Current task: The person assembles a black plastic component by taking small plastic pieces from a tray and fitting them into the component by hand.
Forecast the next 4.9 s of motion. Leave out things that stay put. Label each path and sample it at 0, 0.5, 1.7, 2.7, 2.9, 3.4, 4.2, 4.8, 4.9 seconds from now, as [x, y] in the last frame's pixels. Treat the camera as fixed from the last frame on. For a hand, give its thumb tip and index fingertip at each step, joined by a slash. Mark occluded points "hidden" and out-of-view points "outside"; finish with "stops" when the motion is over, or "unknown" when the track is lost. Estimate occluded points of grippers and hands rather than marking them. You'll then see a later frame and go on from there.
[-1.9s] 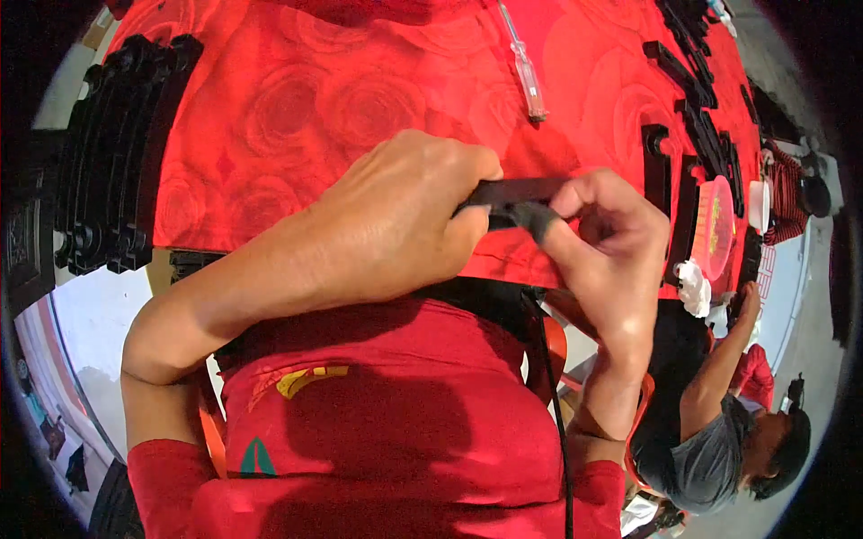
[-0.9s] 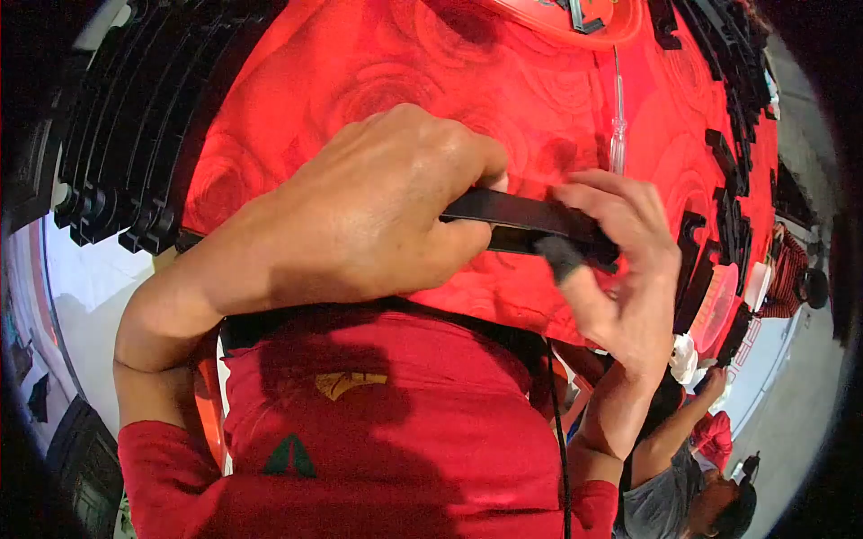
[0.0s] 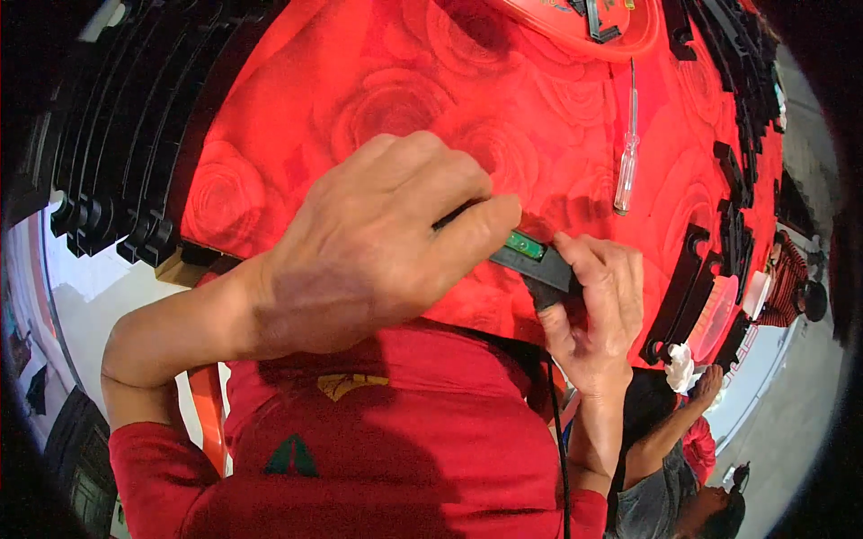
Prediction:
long black plastic housing: [502, 251] [494, 251] [486, 264] [479, 278] [489, 266] [490, 230] [524, 312] [505, 314] [505, 311]
small black plastic insert: hidden hidden hidden hidden hidden [595, 270] [575, 357] [536, 337] [533, 335]
left hand: [455, 242]/[503, 210] [445, 250]/[496, 214] [439, 274]/[468, 241] [425, 281]/[447, 252] [414, 257]/[429, 231] [440, 235]/[427, 205] [489, 327]/[513, 292] [475, 327]/[501, 294] [478, 324]/[502, 294]
right hand: [547, 294]/[560, 235] [541, 296]/[551, 237] [526, 299]/[553, 282] [518, 328]/[546, 290] [602, 303]/[599, 260] [608, 298]/[616, 270] [574, 371]/[589, 370] [560, 367]/[572, 342] [555, 365]/[567, 340]

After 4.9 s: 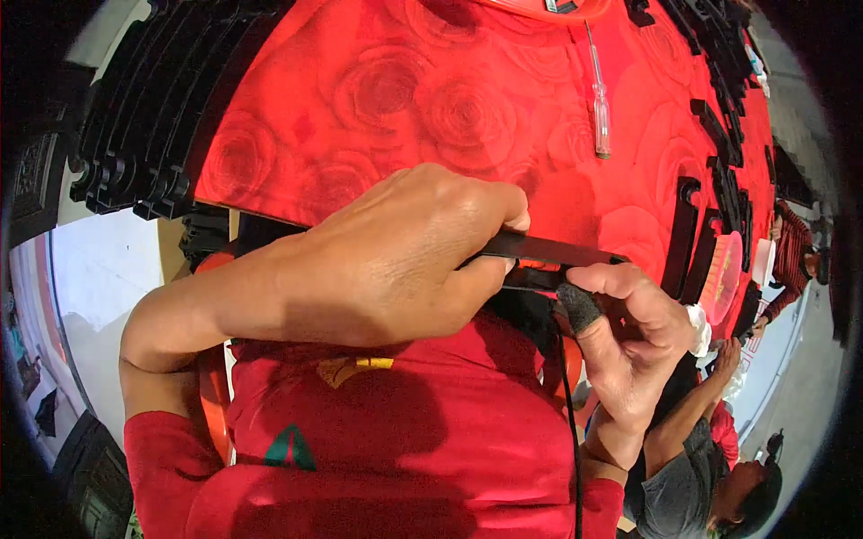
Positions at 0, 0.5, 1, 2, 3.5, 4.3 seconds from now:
long black plastic housing: [510, 251] [526, 245] [540, 250] [535, 237] [537, 221] [550, 243]
small black plastic insert: [542, 279] [540, 267] [551, 271] [542, 254] [539, 232] hidden
left hand: [484, 265]/[506, 237] [504, 256]/[509, 233] [513, 254]/[521, 238] [509, 239]/[511, 219] [509, 210]/[513, 193] [517, 221]/[520, 206]
right hand: [569, 308]/[577, 279] [569, 306]/[576, 276] [580, 300]/[602, 279] [583, 269]/[597, 257] [576, 240]/[589, 231] [578, 249]/[592, 237]

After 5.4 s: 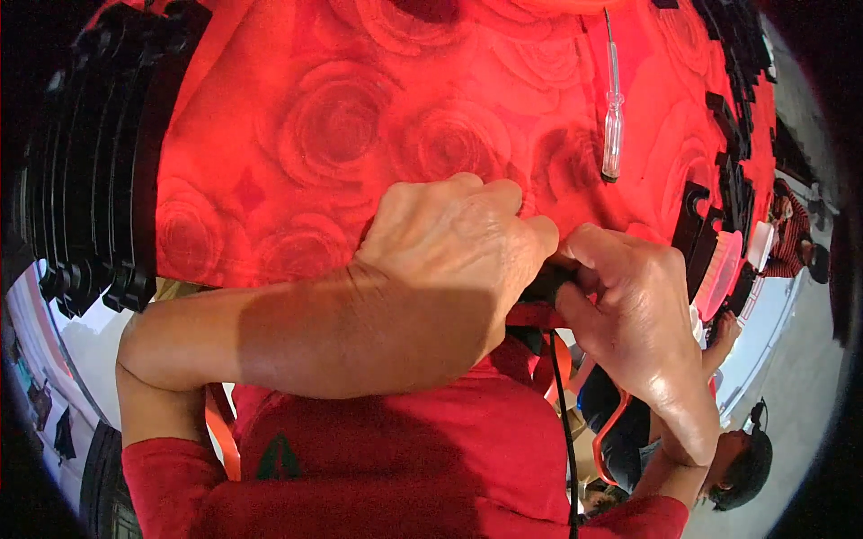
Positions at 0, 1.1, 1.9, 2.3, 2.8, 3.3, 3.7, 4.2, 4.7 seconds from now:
long black plastic housing: [542, 276] [516, 284] [497, 271] [512, 273] [514, 266] [519, 268] [515, 269] [508, 273] [495, 272]
small black plastic insert: hidden [537, 296] [525, 287] [528, 290] [528, 284] [531, 287] [526, 288] [518, 290] [516, 292]
left hand: [495, 277]/[509, 253] [459, 333]/[498, 309] [457, 313]/[476, 299] [469, 318]/[495, 295] [473, 310]/[497, 286] [468, 316]/[497, 290] [466, 309]/[490, 292] [456, 311]/[475, 297] [449, 316]/[476, 296]
right hand: [583, 290]/[564, 259] [578, 312]/[580, 294] [565, 309]/[568, 290] [569, 311]/[577, 293] [573, 296]/[588, 289] [565, 298]/[587, 290] [565, 288]/[583, 281] [555, 296]/[574, 287] [560, 304]/[565, 295]

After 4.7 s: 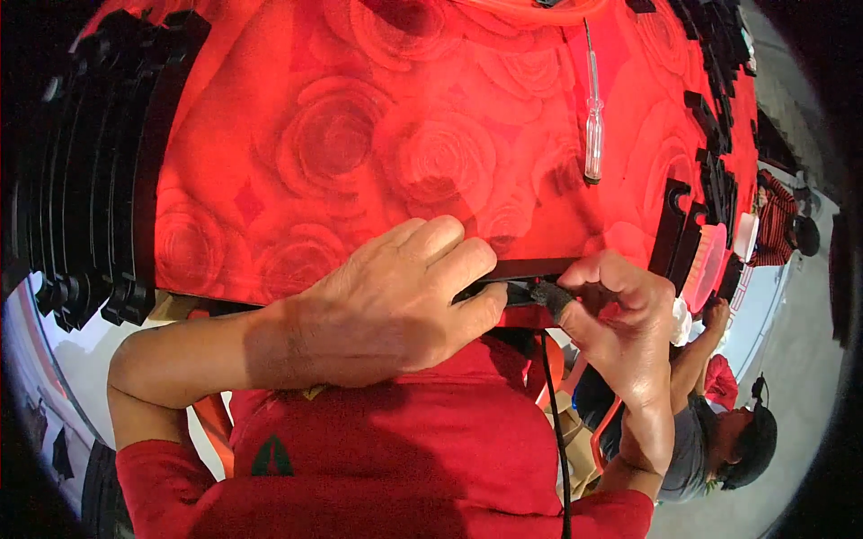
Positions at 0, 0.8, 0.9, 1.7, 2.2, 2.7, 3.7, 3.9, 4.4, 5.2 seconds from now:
long black plastic housing: [502, 274] [505, 272] [501, 269] [539, 277] [516, 253] [510, 258] [525, 256] [529, 249] [539, 243] [533, 279]
small black plastic insert: [520, 292] [519, 288] [524, 285] [543, 274] [524, 257] [514, 261] [520, 271] [521, 263] [531, 258] [542, 294]
left hand: [461, 318]/[486, 296] [466, 314]/[488, 291] [471, 316]/[495, 293] [488, 337]/[525, 296] [486, 278]/[487, 245] [478, 280]/[481, 249] [501, 278]/[498, 251] [505, 277]/[497, 251] [504, 274]/[497, 251] [510, 297]/[503, 269]
right hand: [562, 301]/[567, 292] [566, 294]/[566, 282] [565, 296]/[564, 280] [572, 283]/[580, 262] [564, 271]/[561, 242] [559, 280]/[564, 244] [555, 279]/[565, 266] [556, 267]/[562, 256] [555, 268]/[547, 250] [548, 306]/[562, 288]

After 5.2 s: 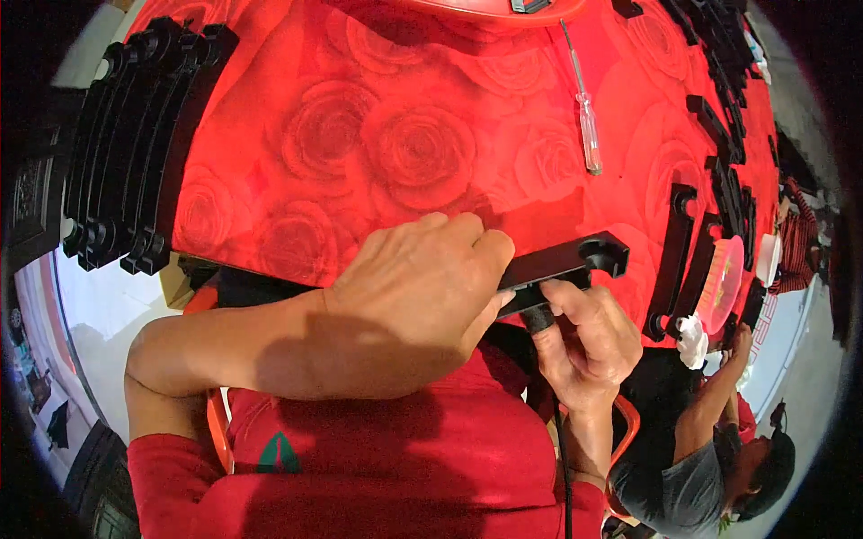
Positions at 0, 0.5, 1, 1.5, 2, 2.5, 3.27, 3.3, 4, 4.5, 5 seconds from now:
long black plastic housing: [515, 278] [518, 268] [521, 255] [524, 269] [531, 273] [522, 273] [506, 280] [506, 280] [507, 279] [495, 277] [519, 248]
small black plastic insert: [529, 296] hidden hidden hidden hidden hidden hidden hidden hidden [510, 290] [516, 278]
left hand: [491, 296]/[484, 267] [488, 289]/[484, 261] [493, 284]/[503, 251] [494, 296]/[493, 273] [500, 290]/[501, 269] [496, 289]/[492, 274] [488, 297]/[473, 280] [488, 297]/[472, 280] [488, 294]/[479, 274] [471, 289]/[461, 269] [501, 263]/[486, 250]
right hand: [538, 312]/[547, 289] [531, 326]/[539, 286] [541, 312]/[552, 283] [537, 318]/[547, 298] [570, 318]/[559, 285] [564, 312]/[554, 281] [563, 308]/[546, 260] [563, 308]/[544, 261] [554, 300]/[541, 265] [558, 298]/[544, 268] [566, 282]/[575, 253]

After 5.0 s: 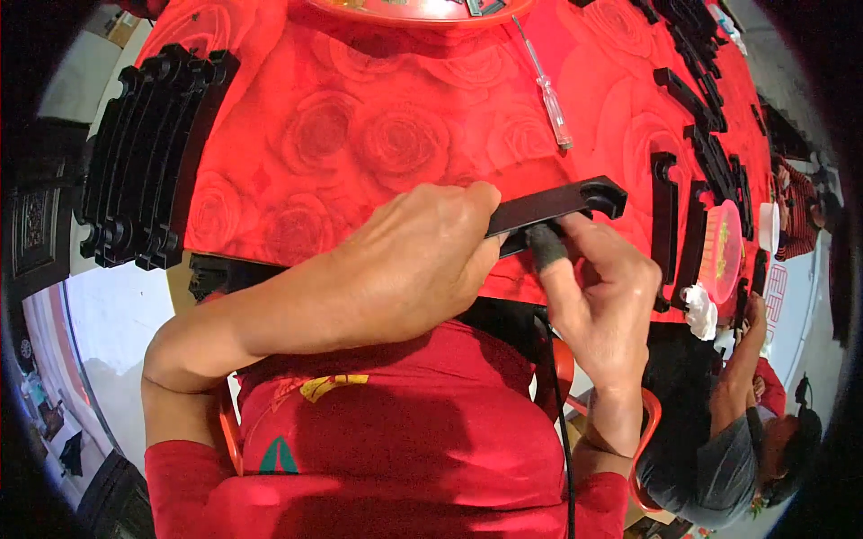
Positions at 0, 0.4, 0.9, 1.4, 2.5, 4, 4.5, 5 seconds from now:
long black plastic housing: [504, 221] [503, 210] [513, 209] [505, 223] [499, 231] [479, 231] [485, 243] [492, 206]
small black plastic insert: [505, 250] [508, 238] hidden hidden [528, 249] [500, 250] [507, 261] [525, 214]
left hand: [488, 235]/[474, 228] [492, 232]/[481, 222] [492, 227]/[477, 219] [490, 238]/[471, 226] [489, 246]/[466, 234] [464, 243]/[440, 229] [466, 253]/[444, 239] [488, 223]/[458, 215]
right hand: [554, 249]/[558, 220] [540, 252]/[551, 224] [546, 243]/[562, 230] [546, 249]/[546, 238] [571, 264]/[564, 199] [533, 255]/[518, 228] [539, 267]/[527, 230] [577, 239]/[588, 213]

